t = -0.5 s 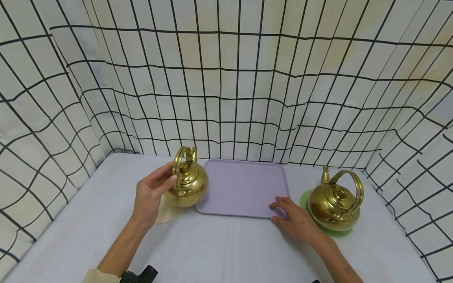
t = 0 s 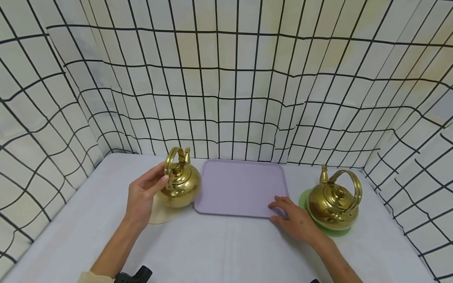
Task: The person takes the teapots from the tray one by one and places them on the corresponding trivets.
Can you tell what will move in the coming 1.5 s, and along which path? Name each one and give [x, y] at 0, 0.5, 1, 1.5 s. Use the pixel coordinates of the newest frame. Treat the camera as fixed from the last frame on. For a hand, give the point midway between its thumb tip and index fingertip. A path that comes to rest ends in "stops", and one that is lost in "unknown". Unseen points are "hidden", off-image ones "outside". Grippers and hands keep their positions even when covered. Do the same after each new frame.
gold metal teapot: [180, 184] [174, 185] [169, 187] [164, 189]
left hand: [160, 168] [153, 170] [148, 172] [142, 175]

